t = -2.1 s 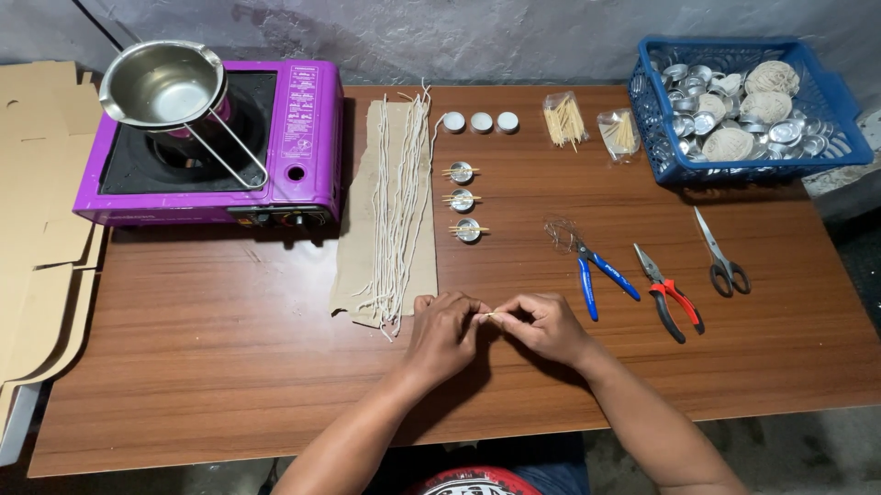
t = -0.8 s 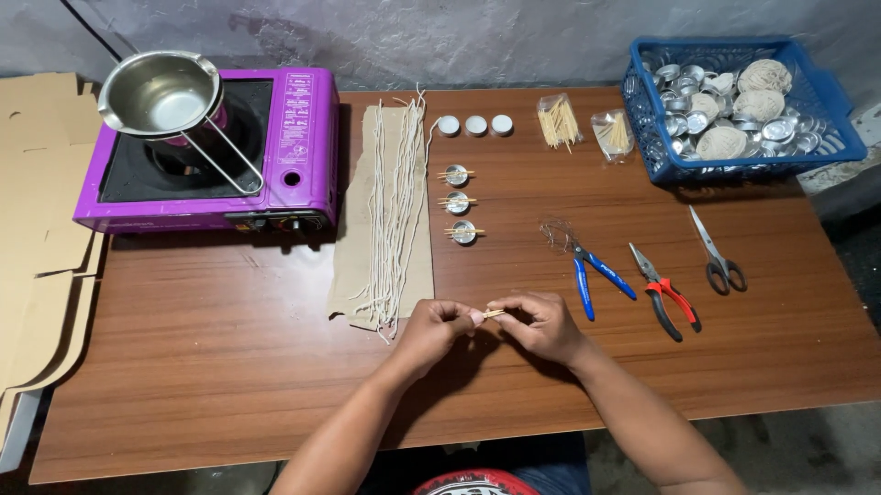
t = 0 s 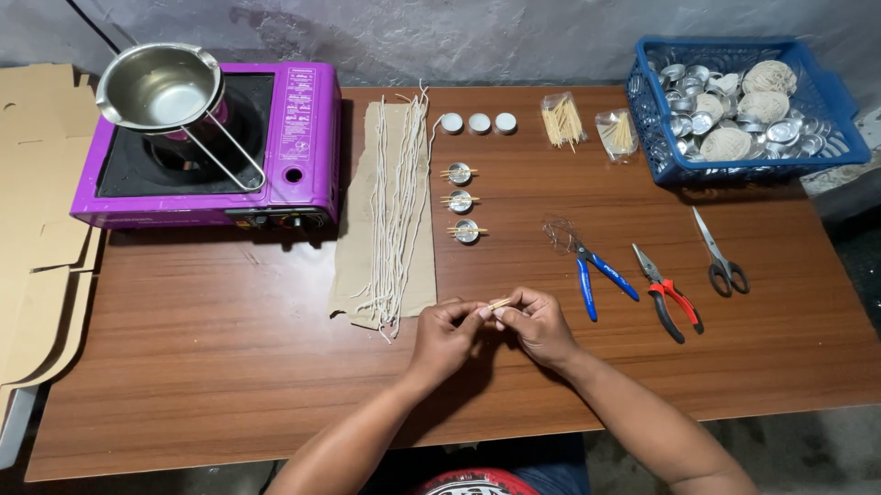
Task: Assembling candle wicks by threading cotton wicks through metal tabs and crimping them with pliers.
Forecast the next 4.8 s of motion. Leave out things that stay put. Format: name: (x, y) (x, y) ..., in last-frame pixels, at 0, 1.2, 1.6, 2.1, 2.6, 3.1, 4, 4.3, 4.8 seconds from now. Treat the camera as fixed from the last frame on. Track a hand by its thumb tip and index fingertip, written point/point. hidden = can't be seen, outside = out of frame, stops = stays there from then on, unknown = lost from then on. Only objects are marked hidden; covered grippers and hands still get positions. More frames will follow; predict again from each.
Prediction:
red and black needle-nose pliers: (662, 287) (664, 286) (651, 255) (494, 298) (492, 296) (496, 300) stops
wire-bound pair of wooden toothpicks: (493, 307) (469, 289) (461, 281) (441, 269) (450, 271) stops
left hand: (488, 310)/(489, 306) (465, 292)/(468, 293) (456, 288)/(460, 281) (439, 277)/(438, 267) (447, 280)/(446, 273) stops
right hand: (496, 313)/(502, 312) (661, 297)/(691, 307) (659, 263)/(651, 279) (499, 319)/(516, 326) (496, 319)/(514, 327) (497, 317)/(520, 328) (499, 334)/(518, 332) stops

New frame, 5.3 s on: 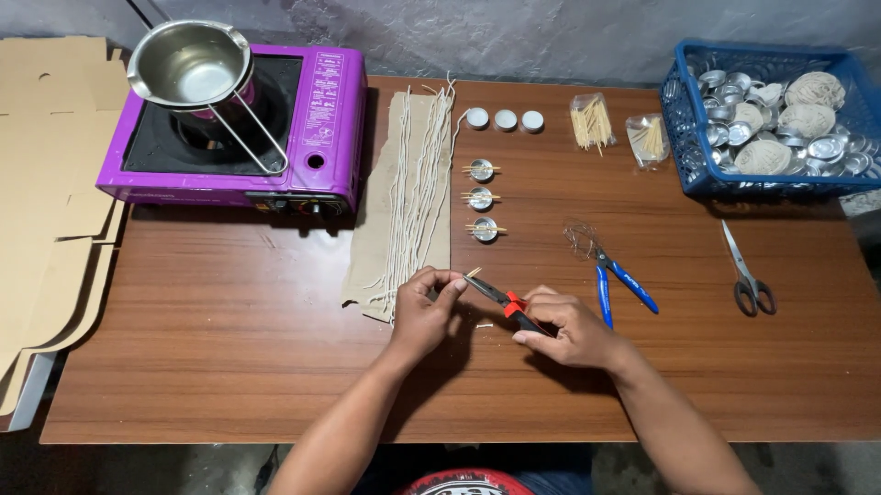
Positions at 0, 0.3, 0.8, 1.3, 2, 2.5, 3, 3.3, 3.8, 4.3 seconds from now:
red and black needle-nose pliers: (515, 305) (514, 302) (516, 306) (516, 305) (513, 305) (513, 304) (516, 305) (518, 305) (518, 302) (526, 320)
wire-bound pair of wooden toothpicks: (468, 276) (468, 277) (470, 277) (469, 278) (469, 278) (470, 277) (472, 278) (472, 280) (472, 282) (479, 319)
left hand: (467, 283)/(465, 282) (463, 283)/(461, 280) (470, 284)/(467, 281) (463, 283)/(463, 280) (464, 284)/(462, 281) (470, 284)/(467, 281) (467, 285)/(465, 281) (468, 285)/(466, 281) (469, 288)/(468, 286) (479, 328)/(477, 329)
right hand: (515, 336)/(535, 338) (514, 337)/(532, 336) (516, 338)/(536, 340) (517, 337)/(535, 338) (514, 340)/(533, 341) (512, 340)/(530, 337) (517, 338)/(535, 339) (520, 336)/(537, 337) (521, 338)/(535, 336) (532, 360)/(542, 347)

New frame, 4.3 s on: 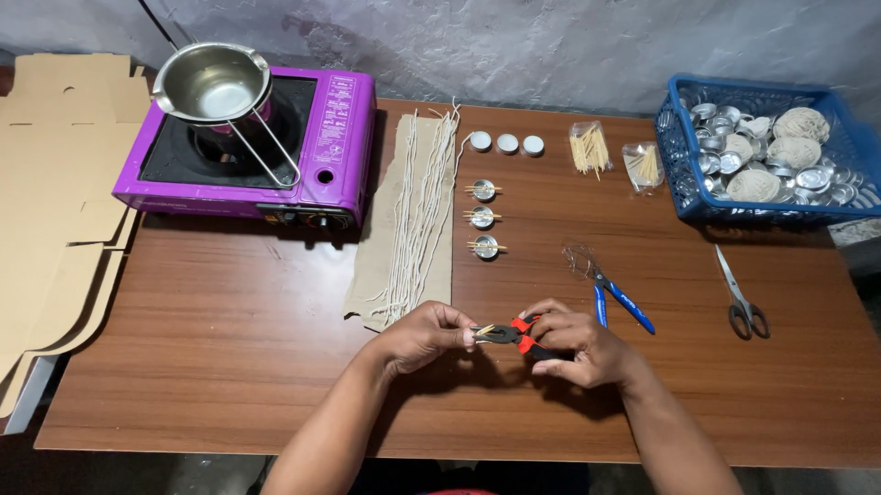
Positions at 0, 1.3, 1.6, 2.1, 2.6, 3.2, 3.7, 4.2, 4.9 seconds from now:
red and black needle-nose pliers: (524, 334) (519, 339) (517, 342) (516, 342) (516, 344) (517, 345) (515, 342) (524, 313) (505, 314)
wire-bound pair of wooden toothpicks: (479, 333) (478, 342) (478, 344) (476, 346) (475, 347) (474, 346) (474, 343) (473, 308) (462, 286)
left hand: (479, 341)/(477, 343) (477, 351)/(478, 351) (476, 351)/(475, 350) (477, 353)/(476, 351) (475, 353)/(474, 351) (477, 353)/(476, 351) (474, 352)/(472, 349) (473, 315)/(472, 315) (459, 293)/(458, 289)
right hand: (530, 374)/(540, 361) (522, 379)/(526, 358) (522, 380)/(526, 363) (521, 381)/(524, 362) (522, 386)/(524, 365) (522, 386)/(526, 367) (520, 382)/(525, 364) (533, 344)/(538, 347) (519, 334)/(533, 353)

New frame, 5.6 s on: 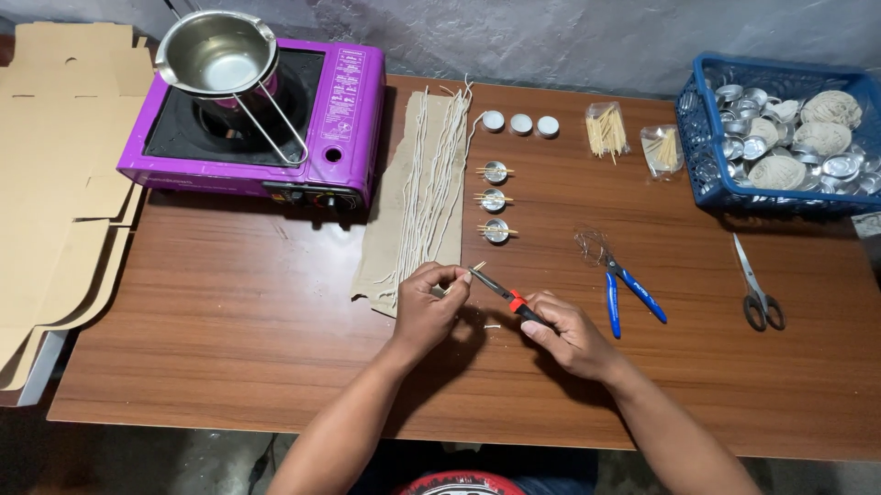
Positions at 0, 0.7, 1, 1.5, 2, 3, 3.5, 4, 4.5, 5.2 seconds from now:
wire-bound pair of wooden toothpicks: (474, 271) (475, 272) (476, 270) (481, 283) (479, 283) (482, 287) stops
left hand: (468, 277)/(467, 271) (473, 280)/(473, 273) (474, 279)/(474, 274) (479, 287)/(480, 288) (477, 287)/(476, 293) (478, 290)/(479, 296) stops
right hand: (525, 323)/(542, 340) (520, 334)/(540, 340) (521, 333)/(537, 337) (526, 339)/(540, 334) (529, 335)/(539, 331) (521, 348)/(533, 334) stops

